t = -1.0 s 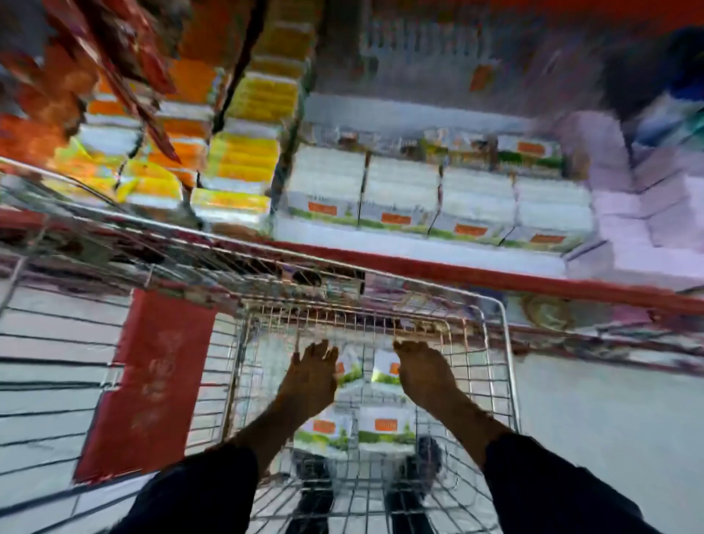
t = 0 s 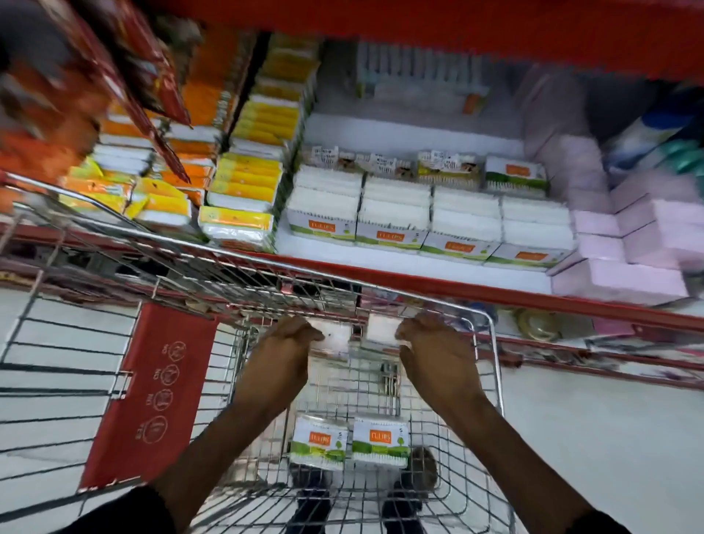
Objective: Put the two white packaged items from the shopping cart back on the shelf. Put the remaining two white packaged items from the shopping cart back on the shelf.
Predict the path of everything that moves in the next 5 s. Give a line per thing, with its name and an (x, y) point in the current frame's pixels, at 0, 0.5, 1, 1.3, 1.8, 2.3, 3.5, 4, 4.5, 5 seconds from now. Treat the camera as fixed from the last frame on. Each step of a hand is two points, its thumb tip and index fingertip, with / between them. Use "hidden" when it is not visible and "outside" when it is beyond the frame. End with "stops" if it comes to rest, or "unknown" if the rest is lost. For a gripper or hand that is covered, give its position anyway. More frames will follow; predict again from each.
white cotton swab pack: (330, 338) (325, 225) (327, 233) (327, 236) (328, 237) (316, 236) stops
white cotton swab pack: (385, 333) (400, 232) (381, 239) (377, 242) (378, 243) (392, 245) stops
white cotton swab pack: (319, 443) (319, 443) (319, 443) (319, 443) (319, 443) (319, 443) (338, 368) (492, 283) (541, 256) (512, 253)
white cotton swab pack: (381, 439) (381, 439) (381, 439) (381, 439) (381, 439) (381, 439) (402, 353) (559, 277) (573, 262) (544, 261)
left hand: (294, 357)/(320, 339) (286, 247)/(310, 222) (292, 251)/(318, 226) (294, 251)/(321, 230) (296, 249)/(321, 227) (338, 362)/(334, 312) (307, 387)/(329, 370) (430, 301)/(460, 281) (485, 268)/(511, 253) (469, 263)/(488, 252)
right hand: (409, 355)/(399, 342) (426, 256)/(421, 235) (406, 252)/(395, 239) (404, 264)/(391, 244) (406, 269)/(390, 244) (384, 346)/(383, 301) (430, 380)/(415, 362) (584, 308)/(574, 281) (603, 283)/(585, 261) (572, 275)/(556, 258)

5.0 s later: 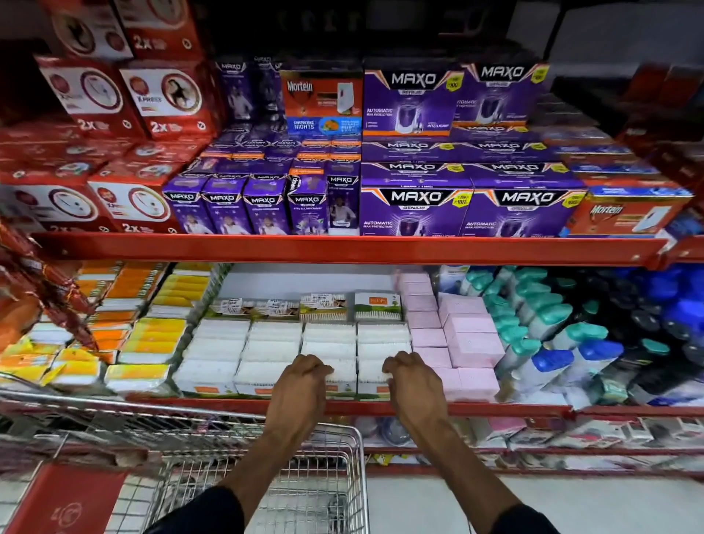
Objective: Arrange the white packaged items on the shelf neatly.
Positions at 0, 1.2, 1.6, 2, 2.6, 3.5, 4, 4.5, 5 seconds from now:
left hand: (316, 387)/(331, 376) (323, 387)/(333, 376) (324, 386)/(334, 375) (324, 387)/(334, 376) (244, 400)/(259, 379) (204, 398)/(209, 374) (210, 405)/(211, 374) (235, 416)/(233, 375) (312, 417)/(314, 376)
right hand: (399, 386)/(386, 373) (386, 387)/(369, 377) (387, 388)/(370, 377) (386, 386)/(372, 379) (332, 398)/(306, 371) (274, 402)/(256, 369) (237, 401)/(247, 367) (255, 406)/(267, 366) (354, 406)/(369, 370)

